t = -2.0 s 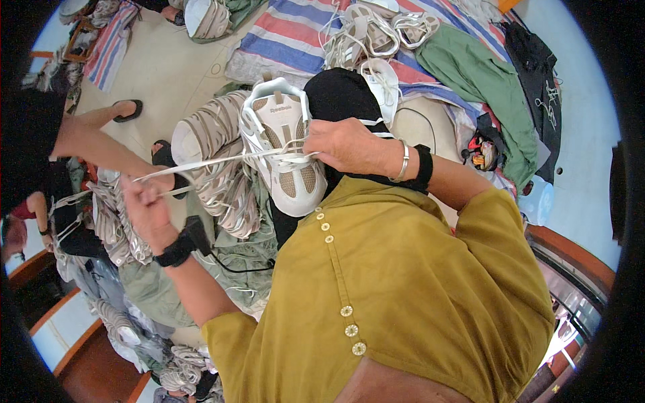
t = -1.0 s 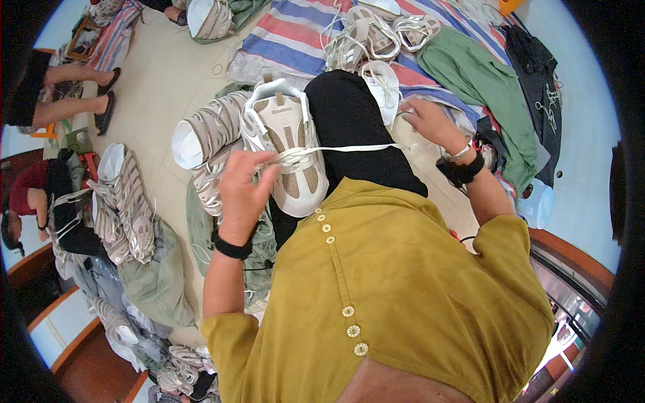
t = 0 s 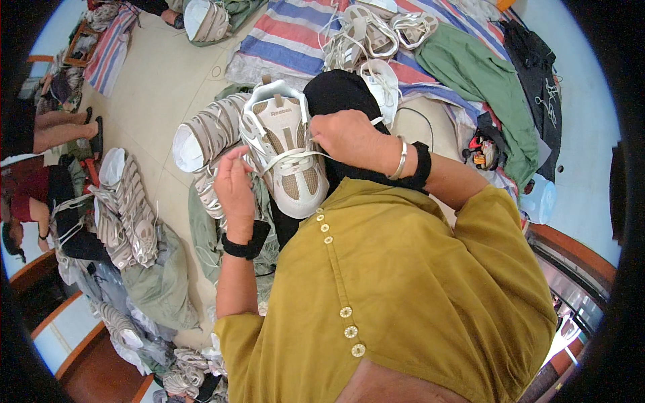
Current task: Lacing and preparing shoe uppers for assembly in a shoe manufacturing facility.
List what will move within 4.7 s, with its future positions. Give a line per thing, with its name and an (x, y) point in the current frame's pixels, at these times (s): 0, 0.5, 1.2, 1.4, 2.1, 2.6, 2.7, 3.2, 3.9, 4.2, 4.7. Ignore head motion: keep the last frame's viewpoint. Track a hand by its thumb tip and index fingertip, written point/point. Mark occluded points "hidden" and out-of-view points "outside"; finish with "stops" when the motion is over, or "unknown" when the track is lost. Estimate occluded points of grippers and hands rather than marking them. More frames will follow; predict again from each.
beige and white shoe upper: (286, 147) (285, 147) (283, 145) (284, 148) (300, 151) (292, 148) (292, 152) (292, 157) (286, 166) (287, 163) (281, 151)
white shoelace: (293, 158) (291, 159) (291, 156) (292, 158) (308, 156) (306, 148) (304, 151) (294, 161) (293, 163) (315, 162) (291, 150)
left hand: (234, 156)/(246, 150) (262, 160)/(265, 163) (263, 151)/(260, 143) (268, 154)/(267, 139) (290, 149)/(282, 146) (279, 119)/(281, 125) (279, 120)/(282, 125) (279, 124)/(280, 124) (280, 131)/(281, 116) (301, 151)/(304, 148) (201, 133)/(211, 130)
right hand: (320, 139)/(326, 137) (315, 137)/(313, 133) (313, 137)/(315, 135) (311, 139)/(311, 134) (317, 131)/(319, 129) (301, 89)/(299, 97) (294, 110)/(292, 114) (281, 134)/(284, 140) (258, 146)/(254, 155) (273, 144)/(269, 157) (353, 40)/(336, 46)

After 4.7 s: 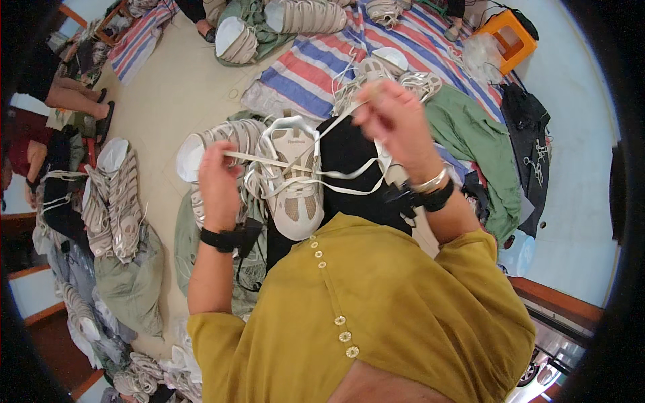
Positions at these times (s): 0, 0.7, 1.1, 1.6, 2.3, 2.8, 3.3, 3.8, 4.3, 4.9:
left hand: (219, 146)/(228, 145) (265, 186)/(263, 184) (276, 186)/(268, 185) (278, 182)/(271, 174) (282, 175)/(279, 170) (281, 176)/(277, 170) (213, 157)/(210, 155) (179, 182)/(178, 183) (205, 209)/(205, 203) (265, 174)/(266, 169)
right hand: (372, 94)/(357, 96) (372, 119)/(367, 124) (324, 145)/(323, 150) (417, 116)/(414, 119) (311, 189)/(309, 180) (330, 181)/(331, 172) (330, 194)/(328, 188) (323, 171)/(325, 162) (400, 158)/(398, 159) (335, 146)/(324, 137)

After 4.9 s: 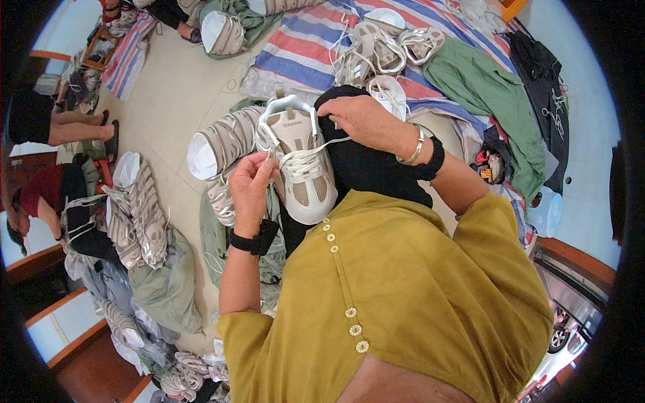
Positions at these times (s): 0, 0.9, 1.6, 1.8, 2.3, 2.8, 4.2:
beige and white shoe upper: (299, 157) (299, 158) (301, 154) (309, 151) (311, 151) (312, 154) (302, 160)
left hand: (269, 159)/(270, 155) (277, 156)/(269, 163) (273, 159)/(274, 164) (289, 155)/(284, 154) (288, 157)/(294, 138) (291, 150)/(290, 143) (282, 147)/(281, 142)
right hand: (336, 119)/(323, 111) (331, 141)/(334, 140) (327, 143)/(329, 140) (340, 141)/(333, 138) (329, 134)/(329, 132) (323, 140)/(328, 132) (332, 105)/(324, 105)

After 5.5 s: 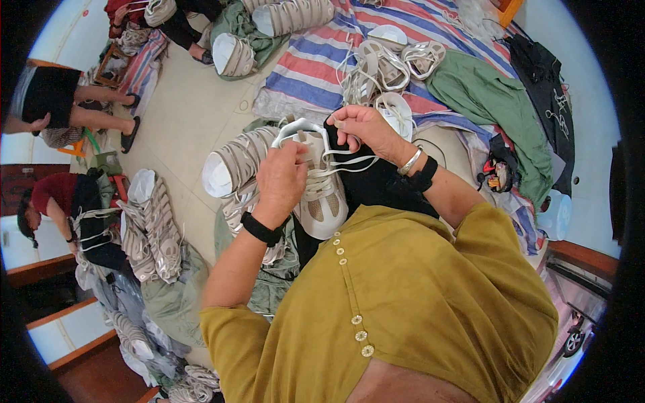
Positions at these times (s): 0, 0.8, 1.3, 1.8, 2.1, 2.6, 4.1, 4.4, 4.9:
white shoelace: (324, 175) (336, 164) (325, 172) (328, 167) (336, 165) (334, 165) (326, 171) stops
left hand: (302, 165)/(301, 151) (326, 163)/(325, 158) (257, 225)/(242, 239) (293, 220)/(236, 190) (299, 210)/(265, 178) (292, 211)/(269, 181) (304, 162)/(310, 153) (314, 163)/(318, 155) (317, 165)/(318, 158)
right hand: (338, 124)/(331, 123) (341, 123)/(335, 122) (345, 126)/(342, 124) (344, 126)/(341, 123) (345, 126)/(344, 124) (345, 126)/(343, 123) (332, 137)/(332, 136) stops

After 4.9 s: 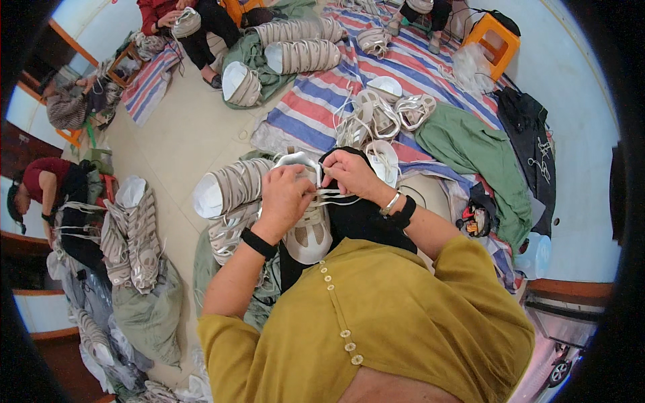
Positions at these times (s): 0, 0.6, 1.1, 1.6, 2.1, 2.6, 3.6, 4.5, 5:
left hand: (308, 197)/(310, 190) (309, 196)/(310, 191) (309, 196)/(311, 191) (311, 195)/(312, 189) (314, 192)/(315, 189) (317, 191)/(316, 187) (316, 193)/(315, 190) (296, 182)/(303, 174) (291, 184)/(292, 177)

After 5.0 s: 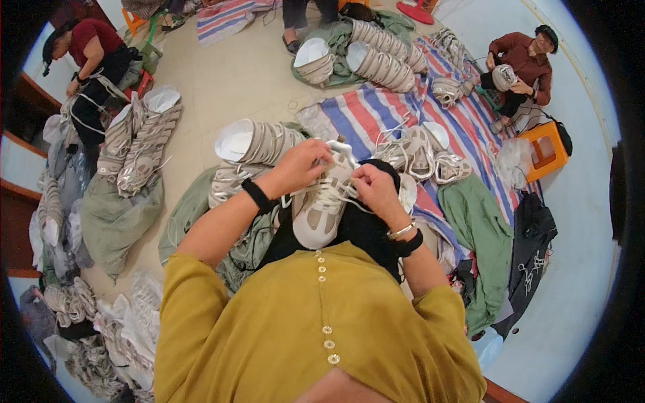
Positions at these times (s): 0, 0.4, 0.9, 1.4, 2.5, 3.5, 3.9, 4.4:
left hand: (326, 167)/(330, 161) (315, 161)/(324, 157) (316, 162)/(325, 157) (318, 169)/(324, 160) (307, 147)/(314, 147) (327, 227)/(336, 218) (336, 233)/(350, 228) (339, 242)/(348, 237)
right hand: (355, 182)/(355, 179) (346, 183)/(347, 180) (341, 192)/(347, 189) (355, 202)/(360, 204) (364, 210)/(368, 209) (349, 207)/(347, 208) (351, 180)/(345, 180) (347, 183)/(348, 182)

